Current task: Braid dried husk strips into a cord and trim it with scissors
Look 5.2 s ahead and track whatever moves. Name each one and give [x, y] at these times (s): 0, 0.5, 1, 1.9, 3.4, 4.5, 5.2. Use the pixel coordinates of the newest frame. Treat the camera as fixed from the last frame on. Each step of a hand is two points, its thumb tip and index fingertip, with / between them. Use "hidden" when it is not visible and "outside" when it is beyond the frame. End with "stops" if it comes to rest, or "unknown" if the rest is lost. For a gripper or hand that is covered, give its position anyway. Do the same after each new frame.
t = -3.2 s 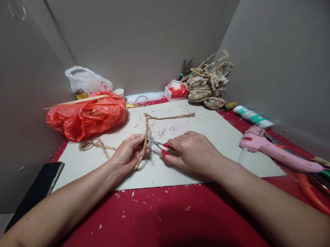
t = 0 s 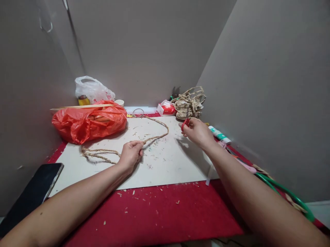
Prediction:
red-handled scissors: [177, 134] [158, 156] [159, 154] [161, 152] [166, 153] [163, 156] [163, 156]
braided husk cord: [146, 141] [148, 141] [153, 142] [153, 141] [154, 141] stops
left hand: [145, 143]/[145, 144] [149, 143]/[148, 143] [153, 145]/[152, 145] [152, 144]/[151, 143] [156, 147]/[154, 136] [156, 150]/[154, 149] [156, 149]/[153, 147]

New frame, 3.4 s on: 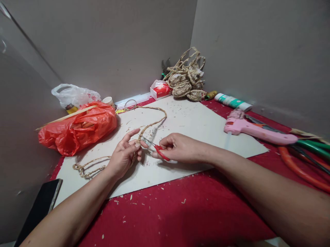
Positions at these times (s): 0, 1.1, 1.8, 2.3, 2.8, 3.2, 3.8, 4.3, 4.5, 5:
red-handled scissors: [157, 148] [156, 151] [156, 151] [154, 152] [159, 131] [172, 117] [182, 113] [210, 96] [200, 103] [200, 101]
braided husk cord: [140, 138] [143, 140] [142, 140] [143, 141] [139, 138] [156, 142] [168, 153] stops
left hand: [142, 145]/[140, 131] [144, 147]/[143, 146] [143, 146]/[141, 144] [144, 146]/[144, 146] [141, 143]/[138, 140] [156, 155]/[156, 150] [160, 163]/[160, 169] [157, 162]/[159, 168] [160, 160]/[164, 170] [165, 164]/[166, 161]
right hand: [154, 156]/[169, 159] [159, 156]/[171, 155] [160, 156]/[169, 159] [157, 156]/[167, 160] [156, 138]/[171, 145] [168, 112]/[165, 125] [181, 101]/[179, 120] [207, 81]/[201, 106] [205, 86]/[195, 110] [203, 86]/[189, 110]

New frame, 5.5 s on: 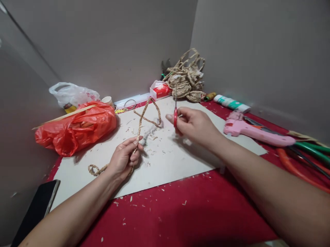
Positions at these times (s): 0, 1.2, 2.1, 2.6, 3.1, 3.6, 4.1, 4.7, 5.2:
red-handled scissors: [176, 115] [155, 141] [155, 146] [154, 147] [155, 144] [154, 149] [154, 142] [154, 144] [162, 125]
braided husk cord: [139, 134] [140, 135] [138, 137] [139, 136] [139, 138] [139, 137] [136, 136] [137, 137] [152, 147]
left hand: [140, 141]/[143, 139] [140, 145]/[141, 137] [141, 144]/[137, 142] [142, 144]/[138, 144] [142, 144]/[139, 143] [142, 145]/[138, 144] [138, 145]/[136, 142] [139, 145]/[137, 138] [152, 158]/[153, 149]
right hand: [164, 120]/[174, 125] [159, 145]/[166, 149] [158, 150]/[166, 147] [157, 152]/[164, 148] [158, 148]/[165, 150] [157, 153]/[164, 153] [159, 149]/[165, 150] [158, 151]/[168, 153] [157, 124]/[153, 128]

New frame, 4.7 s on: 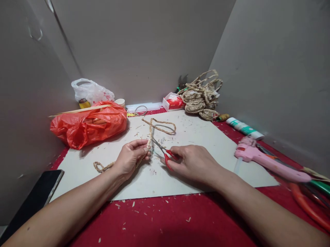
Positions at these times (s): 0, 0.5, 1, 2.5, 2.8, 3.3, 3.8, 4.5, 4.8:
red-handled scissors: [164, 152] [178, 135] hidden [159, 133] [169, 133] [170, 132] [165, 139] [157, 146] [157, 147]
braided husk cord: [150, 142] [164, 155] [170, 168] [145, 146] [154, 148] [159, 150] [146, 140] [143, 140] [144, 140]
left hand: [151, 150]/[148, 143] [164, 166]/[165, 157] [164, 179]/[172, 166] [148, 148]/[150, 150] [157, 156]/[157, 156] [158, 156]/[161, 149] [147, 147]/[148, 142] [145, 144]/[146, 140] [145, 144]/[146, 139]
right hand: [168, 160]/[177, 164] [173, 134]/[168, 136] unknown

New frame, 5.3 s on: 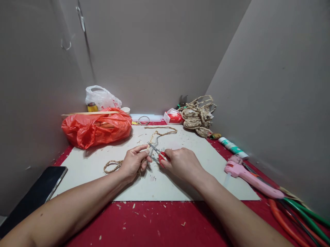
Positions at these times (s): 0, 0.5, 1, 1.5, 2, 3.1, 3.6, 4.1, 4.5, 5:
red-handled scissors: [160, 154] [159, 155] [172, 141] [191, 135] [189, 135] [202, 132] [202, 134] [180, 147] [162, 157] [166, 157]
braided husk cord: [148, 147] [150, 147] [157, 151] [171, 164] [170, 160] [176, 164] [162, 149] [159, 152] [149, 152] [151, 151]
left hand: [150, 150]/[150, 146] [151, 151]/[151, 147] [158, 157]/[159, 157] [166, 168]/[167, 175] [166, 167]/[167, 173] [164, 176]/[162, 180] [156, 157]/[156, 154] [151, 152]/[151, 150] stops
right hand: [164, 158]/[168, 160] [162, 159]/[168, 162] [167, 139]/[164, 145] [192, 129]/[185, 141] [190, 129]/[184, 138] [194, 127]/[191, 134] [197, 128]/[197, 134] unknown

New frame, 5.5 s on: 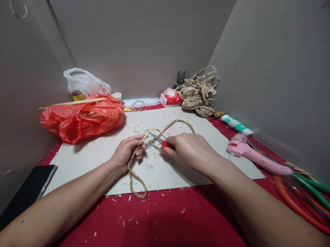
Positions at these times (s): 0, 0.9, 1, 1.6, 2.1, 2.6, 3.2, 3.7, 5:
red-handled scissors: [162, 143] [161, 146] [162, 144] [163, 152] [164, 145] [161, 149] [157, 147] [159, 144] [162, 141]
right hand: [166, 147]/[172, 152] [166, 152]/[175, 157] [167, 150]/[175, 156] [158, 160]/[174, 164] [158, 152]/[175, 157] [162, 154]/[174, 158] [161, 154]/[170, 154] [164, 148]/[171, 153] [163, 147]/[172, 149]

